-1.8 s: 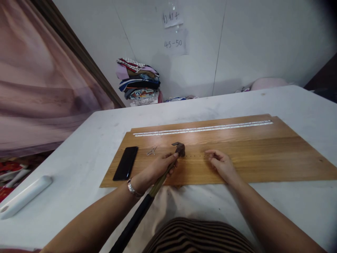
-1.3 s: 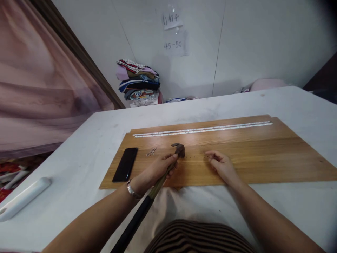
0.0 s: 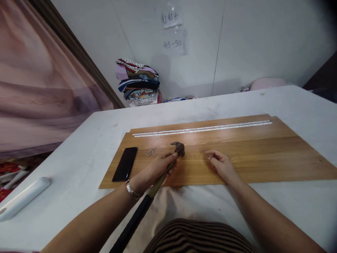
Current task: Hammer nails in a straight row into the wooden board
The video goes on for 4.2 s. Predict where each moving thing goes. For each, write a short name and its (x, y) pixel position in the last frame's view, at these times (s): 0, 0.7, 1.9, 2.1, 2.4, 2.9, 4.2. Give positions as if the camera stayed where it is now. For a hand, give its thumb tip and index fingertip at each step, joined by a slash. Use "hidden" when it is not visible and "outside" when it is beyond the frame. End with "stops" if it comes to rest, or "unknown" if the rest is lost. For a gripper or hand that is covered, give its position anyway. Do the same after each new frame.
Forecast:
claw hammer with yellow and black handle: (153, 193) (152, 192) (154, 181) (171, 152) (205, 155) (228, 166) (222, 187)
left hand: (178, 154)/(177, 160) (178, 153)/(177, 160) (175, 140)/(175, 146) (171, 115)/(171, 122) (188, 115)/(187, 121) (200, 131)/(205, 137) (171, 166)/(173, 166)
right hand: (210, 158)/(206, 155) (208, 156)/(205, 155) (209, 158)/(205, 153) (204, 161)/(201, 155) (214, 163)/(199, 149) (223, 154)/(207, 140) (203, 174)/(201, 172)

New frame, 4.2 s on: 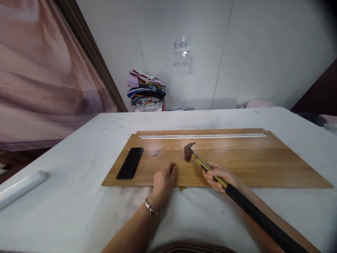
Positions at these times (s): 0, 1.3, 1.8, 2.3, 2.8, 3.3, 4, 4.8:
claw hammer with yellow and black handle: (226, 186) (223, 192) stops

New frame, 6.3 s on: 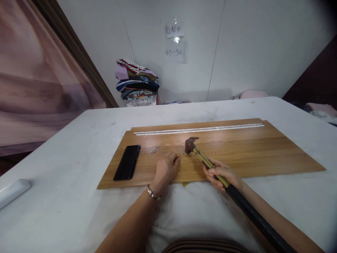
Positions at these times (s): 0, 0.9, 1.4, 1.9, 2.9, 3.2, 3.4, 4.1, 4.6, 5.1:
left hand: (178, 159)/(179, 161) (178, 159)/(179, 161) (178, 159)/(179, 161) (178, 159)/(179, 161) (178, 159)/(179, 161) (178, 159)/(179, 161) (178, 159)/(180, 161) (178, 159)/(179, 161) (176, 157)/(179, 154) (177, 157)/(180, 155)

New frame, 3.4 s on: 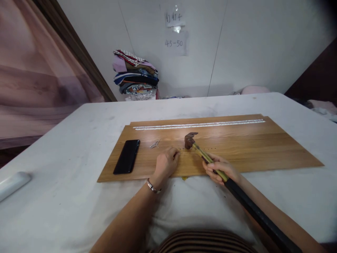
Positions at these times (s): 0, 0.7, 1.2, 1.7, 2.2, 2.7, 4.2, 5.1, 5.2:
left hand: (178, 154)/(179, 155) (178, 154)/(179, 156) (175, 152)/(179, 149) stops

